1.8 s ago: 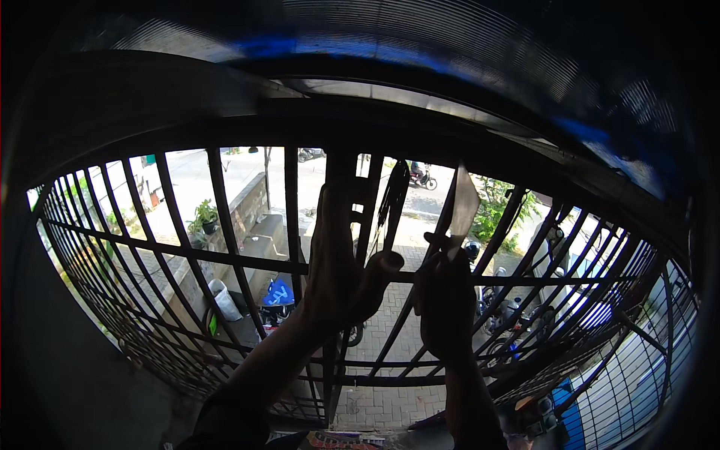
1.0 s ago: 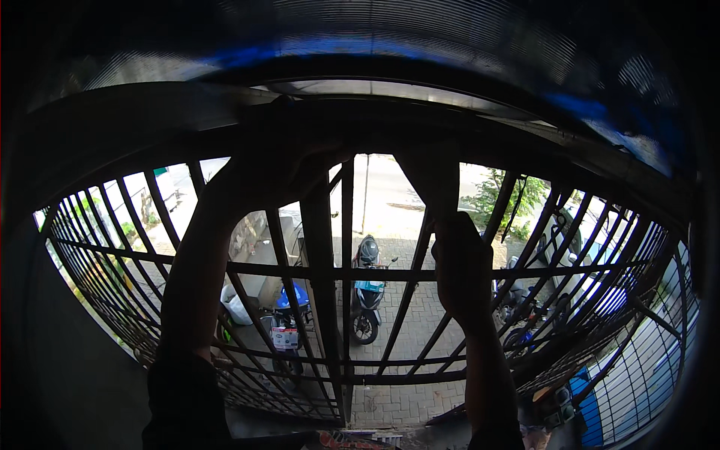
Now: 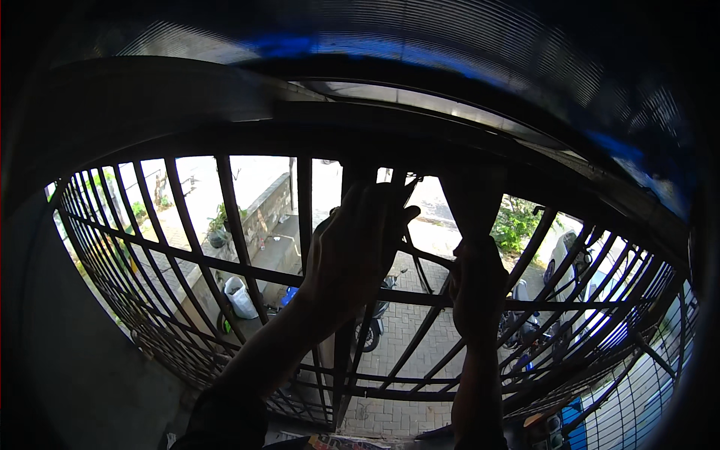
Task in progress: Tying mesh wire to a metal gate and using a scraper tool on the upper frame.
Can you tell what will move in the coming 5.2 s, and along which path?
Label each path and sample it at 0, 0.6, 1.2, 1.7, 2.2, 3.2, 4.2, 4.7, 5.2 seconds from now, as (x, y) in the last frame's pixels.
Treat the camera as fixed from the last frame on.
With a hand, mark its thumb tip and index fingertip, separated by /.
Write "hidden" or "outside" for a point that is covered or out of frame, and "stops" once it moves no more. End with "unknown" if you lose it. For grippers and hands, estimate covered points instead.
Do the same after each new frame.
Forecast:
metal scraper with wide blade: (474, 211) (483, 127) (455, 93) (502, 178) (453, 168) (459, 198) (436, 191) (429, 191) (457, 179)
frayed black strap bundle: (405, 231) (387, 243) (418, 199) (409, 204) (413, 209) (413, 215) (408, 218) (400, 218) (407, 220)
left hand: (409, 221)/(398, 195) (383, 190)/(382, 191) (413, 207)/(407, 208) (417, 210)/(398, 195) (416, 205)/(409, 191) (417, 203)/(397, 205) (414, 202)/(393, 208) (410, 203)/(395, 203) (410, 202)/(395, 201)
right hand: (461, 256)/(454, 253) (479, 181)/(491, 169) (466, 146)/(475, 128) (486, 200)/(498, 191) (456, 208)/(455, 194) (445, 235)/(449, 214) (411, 246)/(417, 213) (381, 251)/(394, 227) (444, 243)/(451, 205)

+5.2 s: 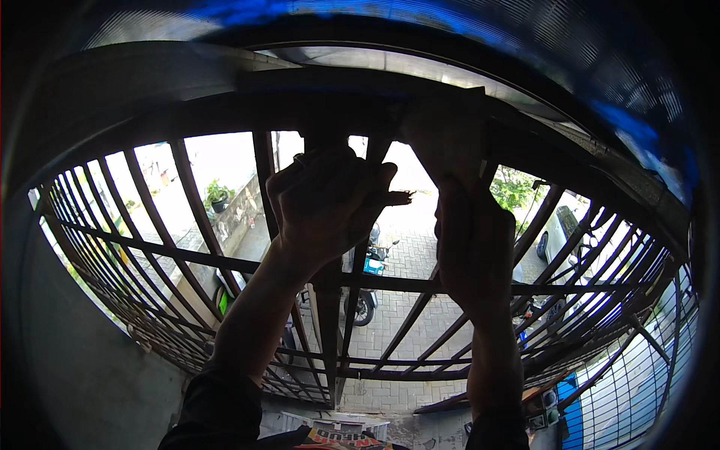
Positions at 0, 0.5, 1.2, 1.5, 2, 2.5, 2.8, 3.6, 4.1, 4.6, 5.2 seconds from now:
metal scraper with wide blade: (452, 148) (549, 62) (449, 117) (447, 110) (453, 115) (486, 151) (462, 135) (474, 218) (452, 120) (526, 187) (463, 240)
frayed black strap bundle: (393, 198) (396, 186) (403, 182) (405, 194) (401, 190) (389, 193) (406, 180) (401, 203) (401, 172) (400, 142) (392, 155)
left hand: (396, 177)/(378, 176) (389, 169)/(370, 182) (402, 179)/(395, 153) (409, 175)/(399, 163) (400, 179)/(397, 159) (389, 186)/(382, 166) (408, 176)/(402, 162) (403, 191)/(399, 172) (412, 153)/(381, 137) (392, 160)/(388, 143) (393, 159)/(394, 141)
right hand: (437, 223)/(446, 180) (569, 102)/(555, 101) (476, 154)/(498, 106) (480, 157)/(482, 117) (468, 177)/(470, 123) (481, 210)/(490, 183) (462, 192)/(478, 157) (474, 252)/(482, 232) (469, 176)/(473, 140) (516, 239)/(537, 190) (476, 262)/(482, 232)

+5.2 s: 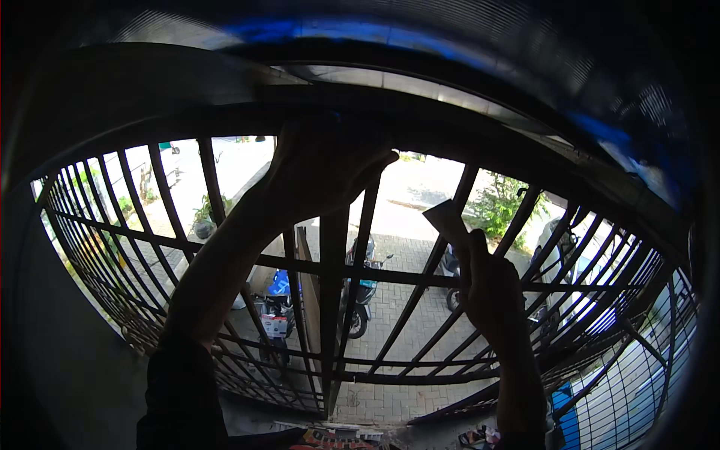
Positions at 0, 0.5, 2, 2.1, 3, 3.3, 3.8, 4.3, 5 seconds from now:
metal scraper with wide blade: (453, 227) (445, 144) (473, 127) (468, 139) (444, 156) (447, 131) (433, 156) (439, 160) (443, 130)
left hand: (392, 155)/(392, 139) (398, 159)/(398, 140) (397, 159)/(388, 144) (399, 158)/(390, 144) (390, 154)/(378, 150) (380, 143)/(378, 142) (391, 155)/(392, 144) (386, 148)/(391, 135) (391, 148)/(376, 147)
right hand: (466, 247)/(470, 220) (449, 191)/(452, 172) (464, 157)/(474, 132) (458, 173)/(467, 147) (425, 184)/(426, 163) (450, 175)/(451, 140) (419, 190)/(410, 160) (430, 195)/(431, 161) (446, 164)/(442, 138)

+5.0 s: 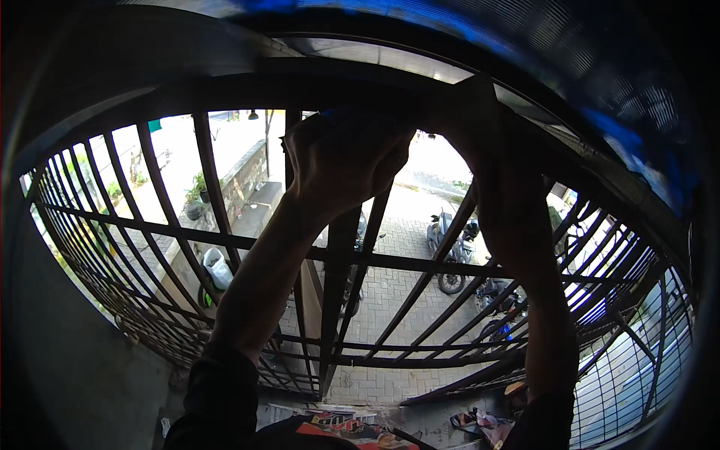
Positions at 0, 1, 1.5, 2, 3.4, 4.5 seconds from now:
metal scraper with wide blade: (472, 126) (544, 202) (521, 257) (527, 285) (513, 323) (467, 341)
frayed black strap bundle: hidden (430, 191) (415, 187) (415, 187) (415, 187) (416, 253)
left hand: (415, 140)/(399, 137) (432, 203)/(417, 197) (415, 83)/(412, 59) (475, 90)/(465, 82) (471, 80)/(468, 52) (389, 277)/(406, 245)
right hand: (474, 162)/(470, 134) (532, 228)/(541, 199) (507, 281)/(501, 284) (509, 315)/(521, 296) (508, 343)/(497, 347) (460, 358)/(456, 345)

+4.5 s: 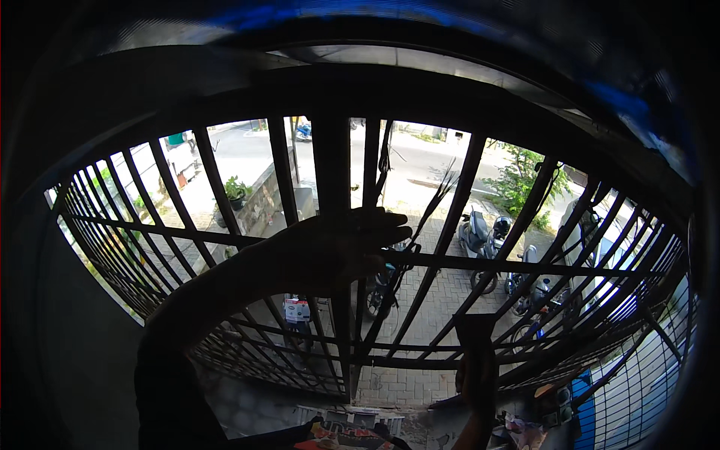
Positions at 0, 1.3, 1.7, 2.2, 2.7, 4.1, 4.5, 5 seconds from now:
metal scraper with wide blade: (476, 335) (485, 342) (477, 343) (470, 349) (453, 300) (441, 355) (441, 360) (473, 386)
frayed black strap bundle: (409, 242) (389, 289) (389, 289) (398, 276) (273, 400) hidden hidden hidden
left hand: (375, 264)/(393, 233) (415, 79)/(409, 14) (387, 307)/(358, 257) (387, 307)/(384, 307) (268, 405)/(262, 406) (275, 280)/(286, 268) (286, 259)/(287, 259) (280, 261)/(283, 258)
right hand: (468, 353)/(465, 340) (480, 362)/(481, 348) (471, 359)/(470, 352) (466, 365)/(466, 365) (445, 334)/(452, 304) (438, 374)/(450, 357) (439, 383)/(447, 366) (473, 378)/(474, 376)

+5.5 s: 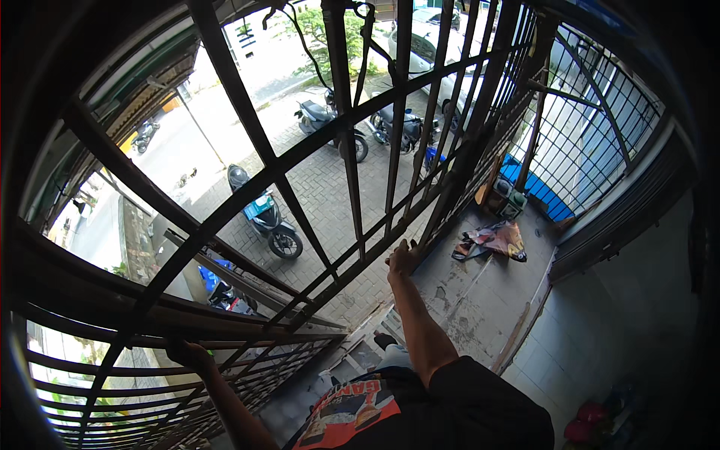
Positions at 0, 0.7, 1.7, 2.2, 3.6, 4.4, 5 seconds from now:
metal scraper with wide blade: (409, 246) (433, 48) (425, 53) (425, 10) outside (403, 7) (399, 1)
knotted black tie cord: (370, 43) (372, 39) (371, 51) (361, 45) (365, 55) (358, 71) (357, 63)
left hand: (175, 332)/(173, 323) (195, 323)/(182, 317) (314, 256)/(291, 225) (353, 69)/(357, 54) (336, 41)/(331, 48) (335, 53)/(331, 47) (326, 44)/(319, 44)
right hand: (404, 239)/(408, 238) (388, 70)/(389, 82) (394, 78)/(390, 88) (379, 36)/(378, 41) (362, 29)/(360, 38) (354, 28)/(349, 37) (351, 24)/(343, 30)

